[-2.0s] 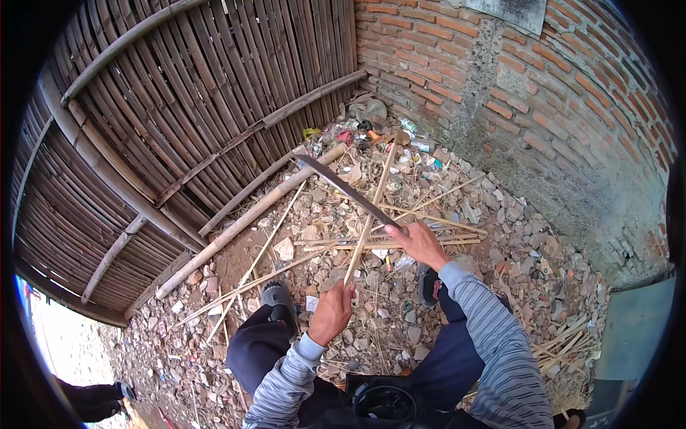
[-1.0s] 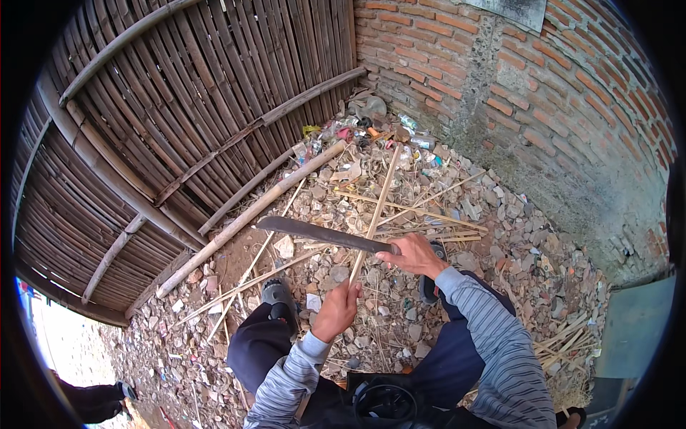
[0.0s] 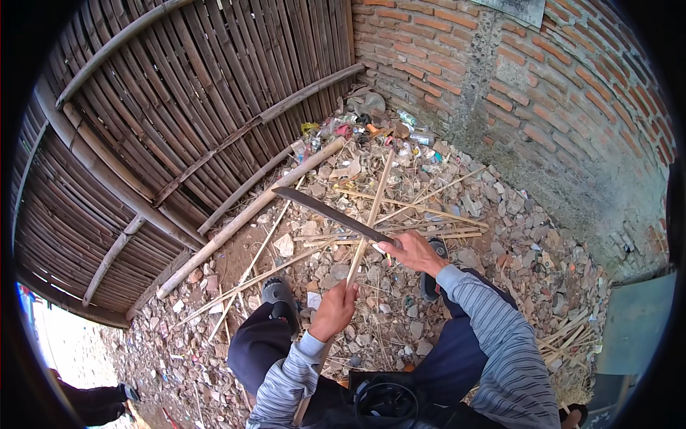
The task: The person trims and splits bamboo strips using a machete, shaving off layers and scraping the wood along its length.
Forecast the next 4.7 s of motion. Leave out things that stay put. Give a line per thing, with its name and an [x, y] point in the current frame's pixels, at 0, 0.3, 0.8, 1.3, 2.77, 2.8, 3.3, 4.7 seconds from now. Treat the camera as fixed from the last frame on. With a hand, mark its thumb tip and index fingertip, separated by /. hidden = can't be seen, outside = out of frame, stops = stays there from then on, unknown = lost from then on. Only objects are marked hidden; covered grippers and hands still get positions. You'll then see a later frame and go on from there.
machete with dark blade: [343, 219] [347, 206] [362, 193] [377, 186] [365, 160] [374, 150] [456, 136] [498, 149]
long pale bamboo strip: [354, 269] [357, 269] [362, 272] [364, 279] [350, 258] [348, 254] [106, 155] [382, 204]
left hand: [355, 286]/[352, 293] [358, 288]/[355, 293] [361, 291]/[356, 295] [362, 298]/[356, 301] [347, 260]/[366, 277] [344, 258]/[364, 276] [74, 115]/[117, 102] [359, 329]/[369, 303]
right hand: [379, 246]/[392, 249] [384, 242]/[394, 245] [393, 230]/[407, 238] [404, 219]/[418, 231] [383, 237]/[390, 243] [387, 230]/[392, 238] [436, 200]/[432, 210] [462, 158]/[458, 166]

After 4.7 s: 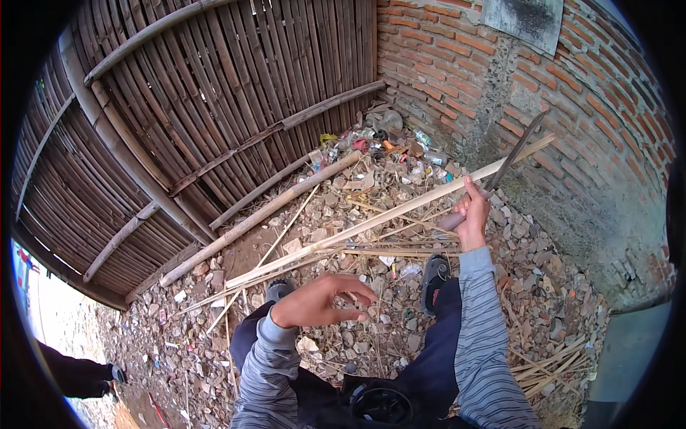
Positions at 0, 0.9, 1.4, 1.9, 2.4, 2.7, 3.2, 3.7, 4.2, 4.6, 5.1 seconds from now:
machete with dark blade: [503, 169] [532, 189] [516, 169] [343, 213] [358, 182] [355, 187] [345, 199] [368, 168] [373, 159] [365, 178] [405, 157]
long pale bamboo strip: [391, 213] [441, 218] [424, 202] [405, 190] [395, 186] [400, 188] [404, 193] [408, 186] [409, 192] [411, 199] [409, 198]
left hand: [361, 324]/[372, 301] [343, 281]/[333, 284] [362, 253]/[354, 271] [372, 247]/[373, 271] [357, 250]/[354, 274] [362, 251]/[356, 273] [362, 253]/[354, 273] [361, 248]/[351, 268] [358, 256]/[348, 274] [360, 259]/[348, 276] [344, 271]/[330, 289]
right hand: [469, 176]/[464, 183] [507, 177]/[501, 183] [502, 190]/[490, 203] [395, 245]/[412, 237] [401, 225]/[418, 222] [403, 225]/[419, 218] [396, 236]/[415, 225] [413, 208]/[432, 206] [416, 204]/[433, 203] [407, 217]/[422, 217] [436, 196]/[450, 200]

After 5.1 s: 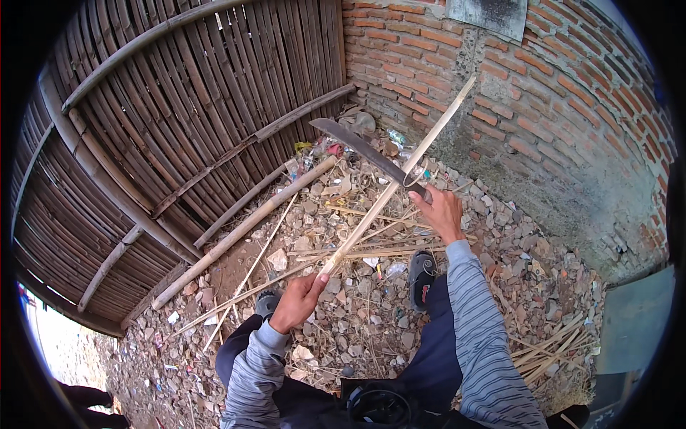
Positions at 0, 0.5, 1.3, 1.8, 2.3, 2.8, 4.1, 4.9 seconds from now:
machete with dark blade: [377, 158] [326, 199] [372, 154] [423, 148] [441, 137] [298, 237] [350, 177] [349, 181]
long pale bamboo strip: [384, 198] [377, 205] [351, 213] [343, 240] [296, 222] [362, 212] [348, 221] [353, 232]
left hand: [326, 276]/[315, 296] [316, 281]/[304, 297] [247, 309]/[242, 320] [224, 336]/[221, 346] [237, 298]/[233, 309] [325, 270]/[322, 274] [317, 275]/[313, 280] [324, 279]/[322, 286]
right hand: [412, 194]/[427, 196] [371, 226]/[390, 218] [405, 194]/[422, 196] [444, 185]/[454, 191] [456, 181]/[457, 203] [348, 257]/[365, 247] [384, 213]/[398, 220] [382, 217]/[394, 225]

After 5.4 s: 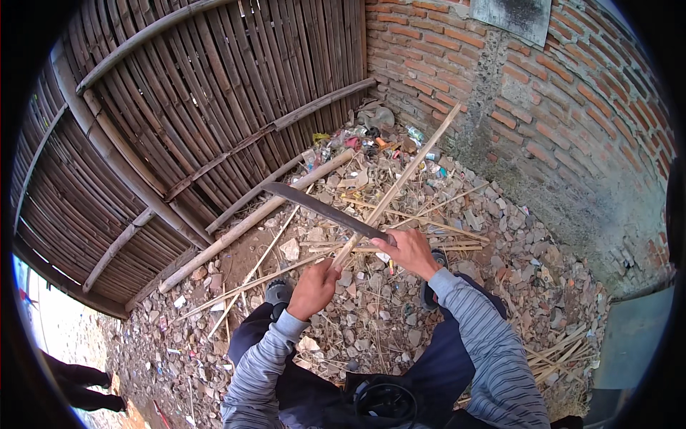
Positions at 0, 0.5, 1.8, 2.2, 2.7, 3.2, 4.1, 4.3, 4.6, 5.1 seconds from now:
machete with dark blade: [332, 213] [330, 218] [323, 222] [335, 199] [365, 180] [391, 166] [431, 137] [446, 139] [439, 147] [470, 155]
long pale bamboo strip: [368, 224] [366, 226] [359, 228] [361, 215] [358, 223] [356, 230] [364, 239] [364, 248] [380, 238] [403, 231]
left hand: [338, 268]/[334, 275] [338, 268]/[334, 274] [331, 273]/[326, 278] [326, 273]/[319, 277] [315, 297]/[308, 303] [299, 327]/[290, 336] [271, 373]/[265, 382] [268, 379]/[261, 388] [290, 363]/[283, 369] [313, 371]/[300, 350]
right hand: [373, 243]/[391, 248] [370, 246]/[383, 254] [370, 249]/[384, 250] [376, 236]/[386, 237] [399, 221]/[406, 221] [424, 200]/[432, 208] [455, 182]/[460, 190] [467, 183]/[467, 199] [436, 189]/[430, 204] [439, 185]/[437, 188]

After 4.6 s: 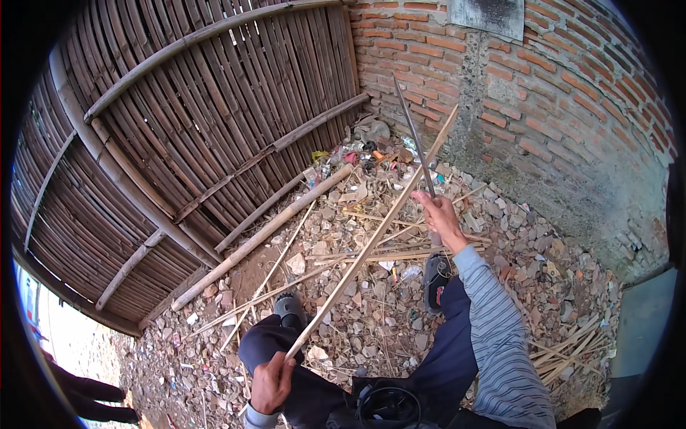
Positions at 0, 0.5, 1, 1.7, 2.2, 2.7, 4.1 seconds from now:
machete with dark blade: [420, 152] [449, 157] [456, 157] [297, 258] [296, 255] [295, 247] [316, 212]
long pale bamboo strip: [371, 242] [389, 233] [386, 243] [362, 218] [354, 219] [348, 215] [353, 212]
left hand: [292, 362]/[286, 368] [313, 368]/[300, 349] [336, 332]/[335, 347] [345, 282]/[341, 295] [344, 280]/[352, 288] [338, 281]/[346, 293] [340, 287]/[347, 300]
right hand: [420, 192]/[417, 208] [422, 188]/[421, 191] [428, 183]/[422, 187] [353, 277]/[375, 265] [348, 276]/[371, 265] [348, 268]/[369, 258] [360, 247]/[373, 243]

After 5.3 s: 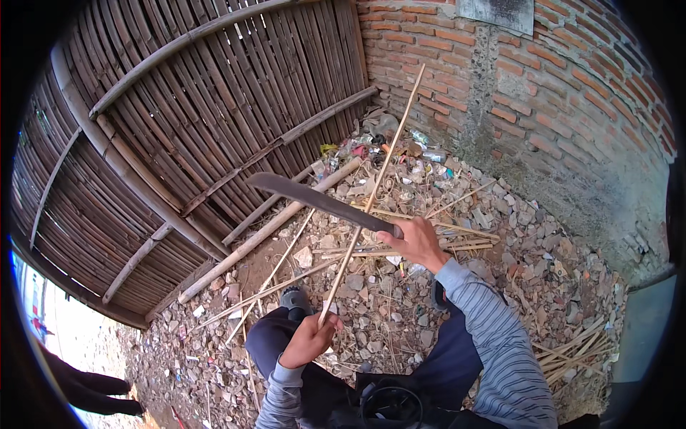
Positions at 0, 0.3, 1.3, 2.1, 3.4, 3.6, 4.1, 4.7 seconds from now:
machete with dark blade: [330, 205] [327, 215] [346, 188] [427, 148] [298, 250] [295, 261] [306, 222] [335, 217]
long pale bamboo strip: [362, 220] [363, 220] [365, 219] [379, 253] [351, 221] [348, 224] [341, 224] [360, 253]
left hand: [335, 319]/[341, 331] [329, 334]/[333, 344] [335, 331]/[345, 343] [327, 376]/[335, 382] [354, 290]/[331, 283] [354, 293]/[330, 285] [348, 283]/[335, 286] [363, 288]/[352, 298]
right hand: [379, 235]/[390, 229] [380, 238]/[394, 229] [388, 236]/[391, 228] [438, 201]/[442, 201] [365, 268]/[365, 263] [365, 260]/[366, 255] [371, 242]/[372, 240] [384, 251]/[387, 246]

